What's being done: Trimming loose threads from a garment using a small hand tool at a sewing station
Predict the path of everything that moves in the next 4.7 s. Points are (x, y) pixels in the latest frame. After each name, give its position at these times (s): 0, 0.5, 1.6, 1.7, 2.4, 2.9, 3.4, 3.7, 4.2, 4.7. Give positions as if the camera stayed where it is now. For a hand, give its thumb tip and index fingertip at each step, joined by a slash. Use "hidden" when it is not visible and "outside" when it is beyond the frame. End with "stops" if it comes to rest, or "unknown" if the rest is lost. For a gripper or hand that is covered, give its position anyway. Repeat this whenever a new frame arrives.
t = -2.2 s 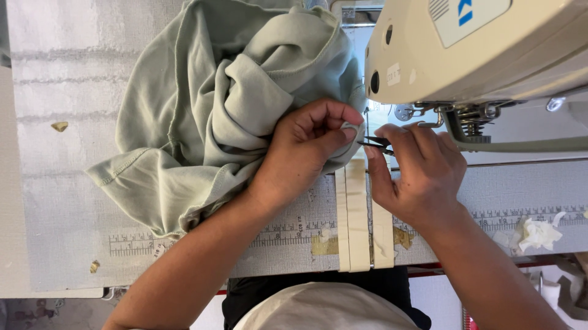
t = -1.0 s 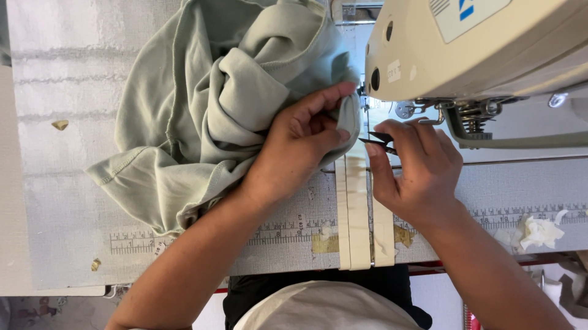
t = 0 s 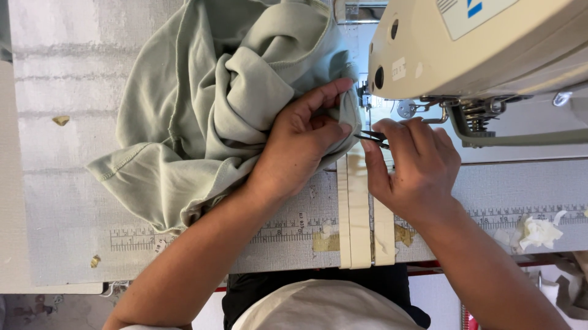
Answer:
pale green shirt: (233, 108) (233, 109) (235, 108) (236, 108) (233, 105) (220, 98) outside outside (296, 279) outside
black thread snips: (377, 138) (376, 139) (377, 138) (379, 139) (388, 140) (347, 236) hidden outside outside (502, 242)
left hand: (349, 127)/(353, 80) (349, 125)/(352, 79) (350, 126)/(355, 80) (351, 127)/(355, 80) (351, 125)/(357, 76) (328, 125)/(329, 56) outside/(231, 318) unknown
right hand: (369, 137)/(376, 127) (369, 138)/(378, 128) (370, 138)/(378, 127) (373, 136)/(380, 127) (372, 143)/(384, 125) (350, 214)/(339, 212) outside/(500, 299) outside/(579, 234) outside (401, 224)/(350, 217)

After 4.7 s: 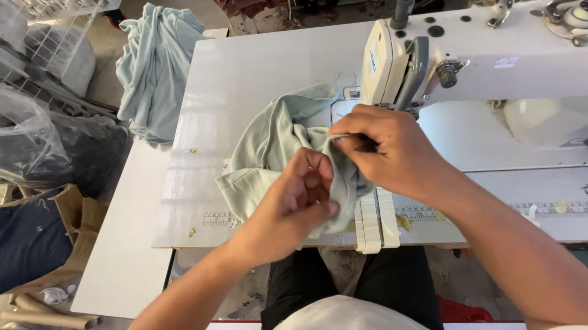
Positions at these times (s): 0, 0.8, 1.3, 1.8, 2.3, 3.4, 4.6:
pale green shirt: (289, 151) (310, 159) stops
black thread snips: (366, 143) (420, 211) (384, 202) (380, 199) (381, 202) (378, 201) (390, 198)
left hand: (335, 208)/(330, 187) (344, 196)/(349, 176) (349, 195)/(357, 170) (350, 195)/(359, 173) (353, 197)/(363, 175) (354, 199)/(362, 169) (359, 201)/(357, 157)
right hand: (340, 140)/(328, 138) (391, 189)/(390, 201) (374, 198)/(388, 198) (371, 195)/(388, 196) (371, 203)/(386, 199) (375, 199)/(387, 198) (384, 197)/(389, 190)

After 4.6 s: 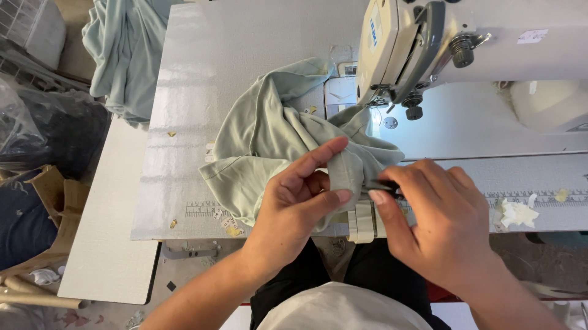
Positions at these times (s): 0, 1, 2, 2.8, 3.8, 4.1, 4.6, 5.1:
pale green shirt: (290, 143) (287, 141) (256, 127) (263, 141) stops
black thread snips: (386, 188) (375, 194) (373, 173) (360, 151) (360, 155) (358, 154) (364, 154) (363, 154)
left hand: (349, 194)/(347, 140) (348, 192)/(346, 138) (324, 142)/(314, 100) (341, 149)/(335, 117) (342, 151)/(337, 119) stops
right hand: (379, 188)/(385, 178) (370, 190)/(383, 188) (363, 179)/(364, 170) (356, 152)/(364, 150) (356, 153)/(364, 153) (353, 155)/(361, 154) (360, 154)/(368, 153) (359, 154)/(367, 154)

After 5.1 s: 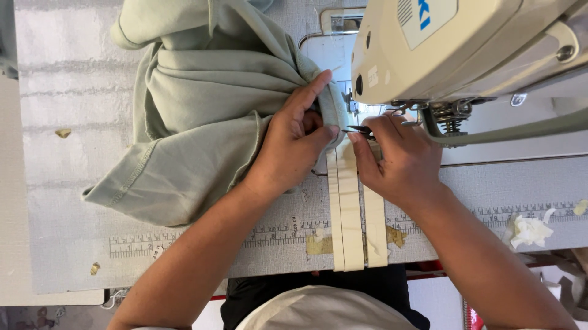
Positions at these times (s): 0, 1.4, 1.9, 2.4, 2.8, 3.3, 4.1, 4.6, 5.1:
pale green shirt: (213, 107) (216, 108) (217, 108) (218, 109) (218, 108) (218, 108) (216, 106) (198, 117) outside
black thread snips: (362, 130) (365, 128) (364, 130) (362, 131) (365, 130) (365, 130) (368, 135) (386, 180) hidden
left hand: (336, 127)/(329, 72) (340, 130)/(343, 83) (337, 130)/(344, 87) (338, 132)/(346, 90) (339, 130)/(345, 90) (337, 131)/(345, 91) (345, 134)/(351, 93) (312, 154)/(328, 118) outside
right hand: (356, 131)/(366, 129) (360, 129)/(370, 125) (362, 130)/(370, 126) (360, 132)/(366, 128) (362, 130)/(369, 128) (362, 130)/(369, 127) (360, 134)/(366, 128) (355, 175)/(350, 155) (350, 306)/(339, 329)

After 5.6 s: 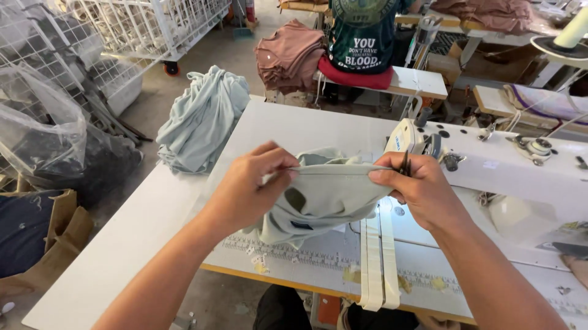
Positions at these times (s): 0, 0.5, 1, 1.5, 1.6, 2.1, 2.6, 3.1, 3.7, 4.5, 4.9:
pale green shirt: (322, 194) (325, 198) (305, 217) (308, 218) (311, 215) (316, 208) stops
black thread snips: (405, 167) (336, 274) (329, 291) (370, 238) (373, 237) (375, 241) (366, 235) (365, 233) (365, 233) (373, 231) (367, 233)
left hand: (290, 171)/(295, 172) (326, 164)/(328, 145) (341, 205)/(344, 196) (350, 226)/(353, 204) (352, 225)/(353, 201) (353, 223)/(356, 200) (354, 221)/(354, 204) (356, 224)/(356, 206) (356, 221)/(355, 207) (357, 223)/(357, 208) (355, 226)/(360, 208)
right hand: (373, 173)/(375, 184) (331, 259)/(326, 218) (332, 293)/(325, 263) (358, 237)/(364, 226) (361, 232)/(367, 223) (361, 237)/(367, 226) (362, 238)/(363, 227) (364, 235)/(363, 228) (363, 234)/(363, 226) (372, 233)/(366, 230) (366, 234)/(363, 227)

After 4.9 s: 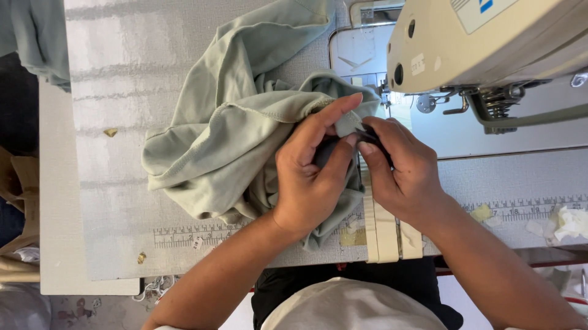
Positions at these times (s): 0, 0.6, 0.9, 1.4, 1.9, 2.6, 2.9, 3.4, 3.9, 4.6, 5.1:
pale green shirt: (257, 124) (258, 123) (256, 123) (258, 123) (253, 122) (253, 120) (253, 121) (254, 119) (252, 119) (243, 146) (231, 177)
black thread snips: (370, 138) (374, 138) (369, 136) (400, 123) (368, 139) (375, 135) (369, 130) (389, 150) (368, 129) (364, 210) (358, 213)
left hand: (346, 138)/(355, 101) (345, 127)/(356, 101) (345, 136)/(355, 99) (352, 137)/(361, 105) (342, 126)/(331, 86) (342, 127)/(317, 69) (345, 131)/(327, 70) (342, 125)/(350, 103) (347, 130)/(355, 103) (296, 210)/(274, 170) (310, 286)/(294, 276)
right hand: (368, 143)/(362, 124) (372, 143)/(364, 128) (369, 143)/(364, 122) (397, 133)/(381, 131) (368, 149)/(362, 130) (371, 145)/(362, 124) (369, 141)/(362, 123) (358, 143)/(368, 141) (370, 137)/(363, 119) (333, 216)/(335, 229) (330, 196)/(327, 191)

